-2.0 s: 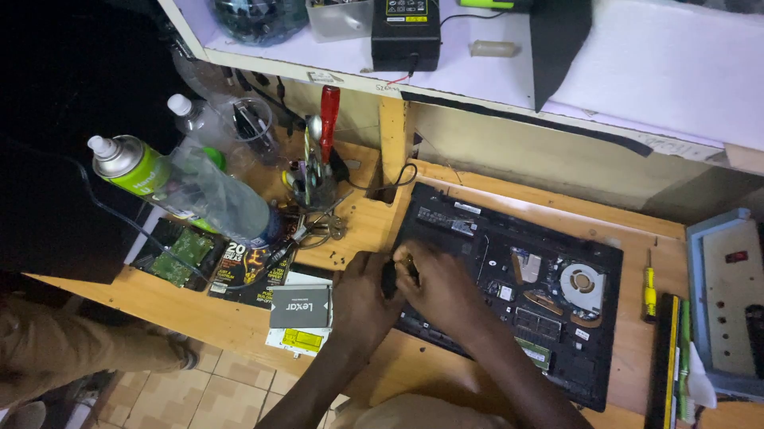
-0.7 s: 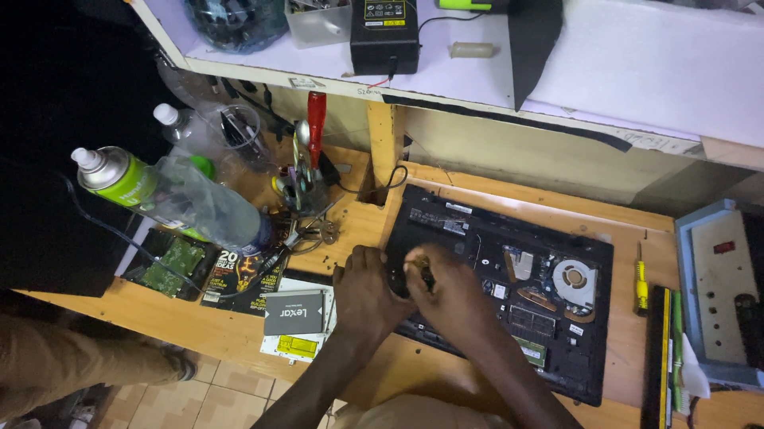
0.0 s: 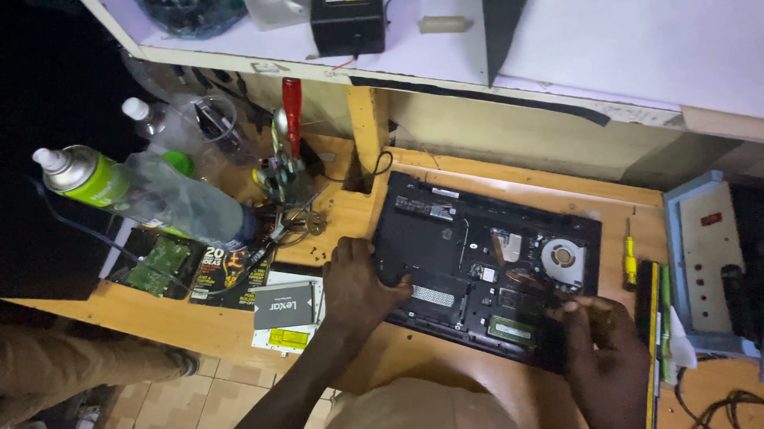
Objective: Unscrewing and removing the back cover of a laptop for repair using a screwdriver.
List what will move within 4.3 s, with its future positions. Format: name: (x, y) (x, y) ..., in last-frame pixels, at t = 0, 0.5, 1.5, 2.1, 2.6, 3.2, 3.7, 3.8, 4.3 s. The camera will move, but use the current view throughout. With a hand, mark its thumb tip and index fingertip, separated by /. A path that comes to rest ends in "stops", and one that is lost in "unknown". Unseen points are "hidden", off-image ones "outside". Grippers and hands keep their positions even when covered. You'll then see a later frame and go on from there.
small yellow and black screwdriver: (563, 300) (636, 331) (632, 320) (623, 311) (619, 311) (626, 313) (618, 313) (620, 311) (631, 314)
left hand: (408, 282)/(370, 250) (412, 277)/(373, 249) (404, 272)/(374, 253) (402, 217)/(390, 241) (388, 215)/(382, 243) (379, 243)/(384, 237) (385, 238)/(385, 236) (385, 238)/(382, 234) (406, 280)/(372, 257)
right hand: (576, 308)/(574, 302) (618, 317)/(610, 323) (617, 316)/(615, 349) (608, 305)/(596, 319) (603, 304)/(599, 328) (611, 308)/(606, 335) (602, 308)/(600, 333) (604, 306)/(606, 332) (614, 310)/(613, 344)

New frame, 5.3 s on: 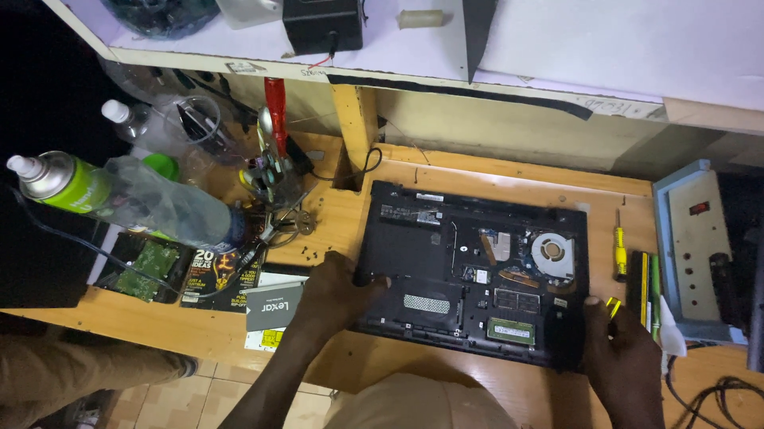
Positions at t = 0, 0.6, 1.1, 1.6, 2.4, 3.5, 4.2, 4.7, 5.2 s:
black laptop with red lid: (473, 273) (472, 275) (479, 274) (477, 270) (480, 272) (473, 252) (468, 253) (467, 260) (467, 264)
small yellow and black screwdriver: (612, 306) (616, 307) (619, 317) (597, 330) (615, 333) (655, 339) (639, 335) (594, 285) (596, 271)
left hand: (389, 282)/(355, 288) (388, 286)/(359, 282) (405, 292)/(366, 267) (410, 299)/(360, 265) (405, 290)/(360, 265) (478, 326)/(464, 306) (449, 328)/(446, 297) (415, 209)/(379, 197) (378, 183)/(366, 182)
right hand: (593, 301)/(591, 334) (605, 308)/(592, 331) (608, 322)/(608, 336) (535, 353)/(583, 350) (556, 353)/(596, 364) (676, 326)/(625, 342) (623, 329)/(599, 349) (569, 277)/(577, 306) (573, 271)/(578, 290)

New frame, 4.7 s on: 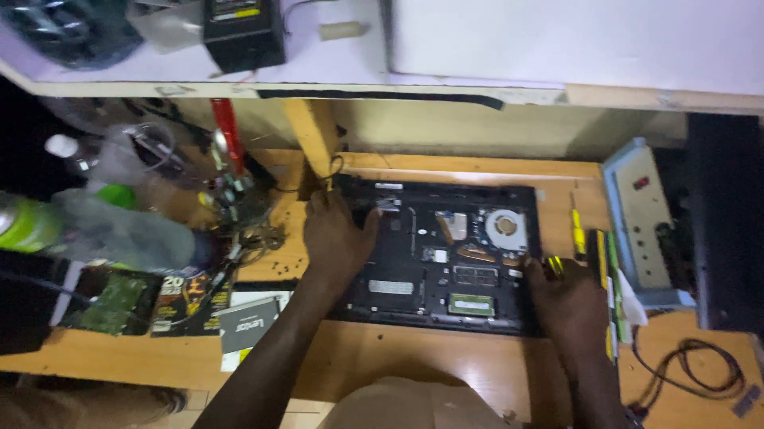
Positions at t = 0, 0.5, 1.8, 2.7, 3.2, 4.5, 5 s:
black laptop with red lid: (432, 255) (433, 259) (480, 247) (518, 279) (507, 280) (463, 267) (459, 264)
small yellow and black screwdriver: (554, 265) (555, 252) hidden hidden hidden (656, 325) (574, 313)
left hand: (377, 211)/(341, 203) (338, 190)/(328, 190) (323, 218)/(310, 204) (336, 292)/(283, 265) (352, 297)/(310, 238) (330, 241)/(301, 222) (356, 236)/(330, 205)
right hand: (530, 260)/(541, 287) (534, 254)/(542, 272) (626, 248)/(617, 252) (675, 307)/(672, 296) (673, 310)/(675, 295) (635, 291)/(641, 280) (538, 298)/(552, 275)

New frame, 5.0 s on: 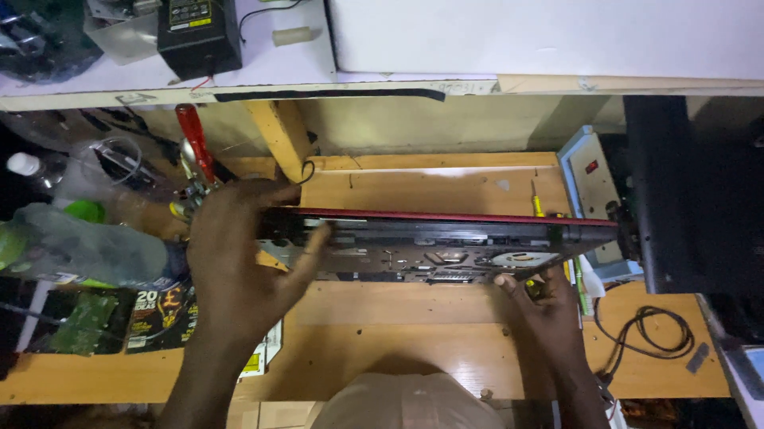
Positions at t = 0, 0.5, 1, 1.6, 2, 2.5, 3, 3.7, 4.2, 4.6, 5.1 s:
black laptop with red lid: (424, 247) (453, 261) (543, 322) (448, 216) (409, 303) (436, 255) (428, 247) (436, 227) (421, 252) stops
small yellow and black screwdriver: (536, 287) hidden hidden (633, 281) (554, 354) (454, 278) (431, 262) hidden hidden (527, 221) (526, 209)
left hand: (321, 223)/(293, 194) (473, 286)/(439, 245) (436, 345)/(404, 297) (390, 284)/(372, 240) (473, 187)/(442, 170) (395, 287)/(406, 275) (320, 288)/(276, 291) (337, 233)/(325, 214) (329, 222)/(304, 193) (317, 229)/(316, 197) (315, 228)/(315, 195)
right hand: (503, 277)/(515, 254) (527, 296)/(540, 289) (559, 318)/(550, 290) (552, 246)/(586, 218) (497, 315)/(508, 275) (414, 262)/(429, 225) (403, 255)/(408, 219) (579, 213)/(566, 230) (521, 224)/(539, 217) (511, 222)/(528, 212) (515, 209)/(513, 216)

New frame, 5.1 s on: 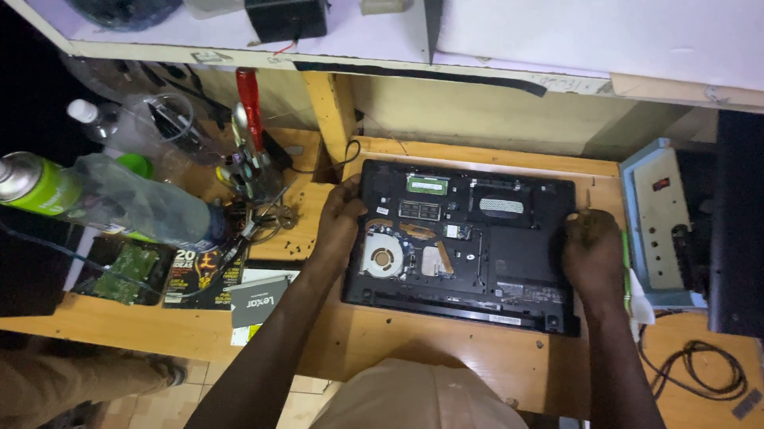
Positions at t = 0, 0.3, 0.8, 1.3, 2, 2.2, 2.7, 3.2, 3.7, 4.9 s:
black laptop with red lid: (466, 244) (465, 248) (463, 248) (469, 247) (478, 248) (483, 245) (481, 245) (477, 248) (469, 261) (460, 265)
small yellow and black screwdriver: (587, 219) (583, 243) (576, 284) (574, 278) (589, 269) (594, 282) (605, 290) hidden hidden (409, 248)
left hand: (364, 211)/(366, 177) (361, 189)/(364, 182) (345, 248)/(354, 235) (371, 269)/(351, 246) (379, 237)/(362, 230) (392, 239)/(358, 226) (378, 249)/(367, 224) (377, 248)/(365, 229) (383, 234)/(377, 218) (369, 233)/(367, 226)
right hand: (575, 217)/(570, 225) (566, 238)/(571, 223) (562, 279)/(567, 281) (547, 268)/(555, 302) (573, 260)/(581, 274) (579, 263)/(585, 269) (591, 268)/(579, 283) (596, 268)/(587, 293) (590, 239)/(571, 240) (408, 242)/(405, 238)

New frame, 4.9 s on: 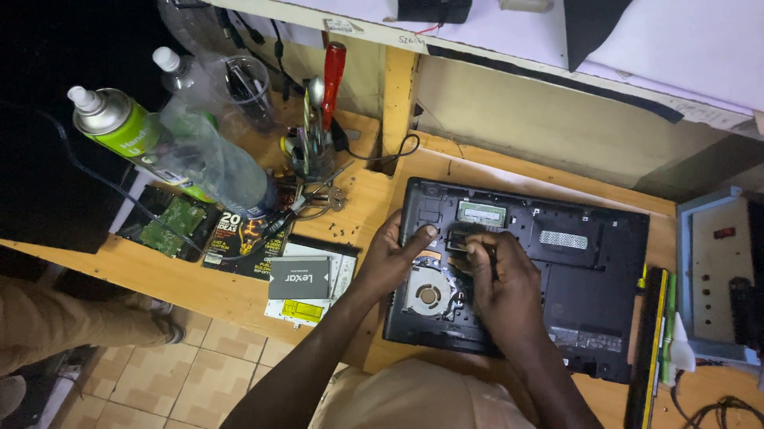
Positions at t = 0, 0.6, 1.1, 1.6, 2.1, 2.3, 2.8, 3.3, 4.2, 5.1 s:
small yellow and black screwdriver: (475, 250) hidden hidden hidden hidden (438, 242) (455, 246) (444, 239) (467, 250) (514, 253)
left hand: (436, 228)/(432, 221) (430, 228)/(429, 217) (427, 227)/(427, 217) (430, 226)/(428, 220) (428, 226)/(427, 222) (435, 228)/(431, 223) (438, 223)/(435, 220) (439, 226)/(436, 221) (440, 227)/(433, 223) (437, 223)/(420, 210)
right hand: (477, 244)/(471, 240) (427, 243)/(452, 243) (455, 261)/(432, 232) (432, 236)/(442, 237) (433, 229)/(449, 254) (441, 249)/(440, 229) (447, 248)/(447, 243) (456, 226)/(454, 235) (458, 255)/(455, 229) (509, 252)/(503, 246)

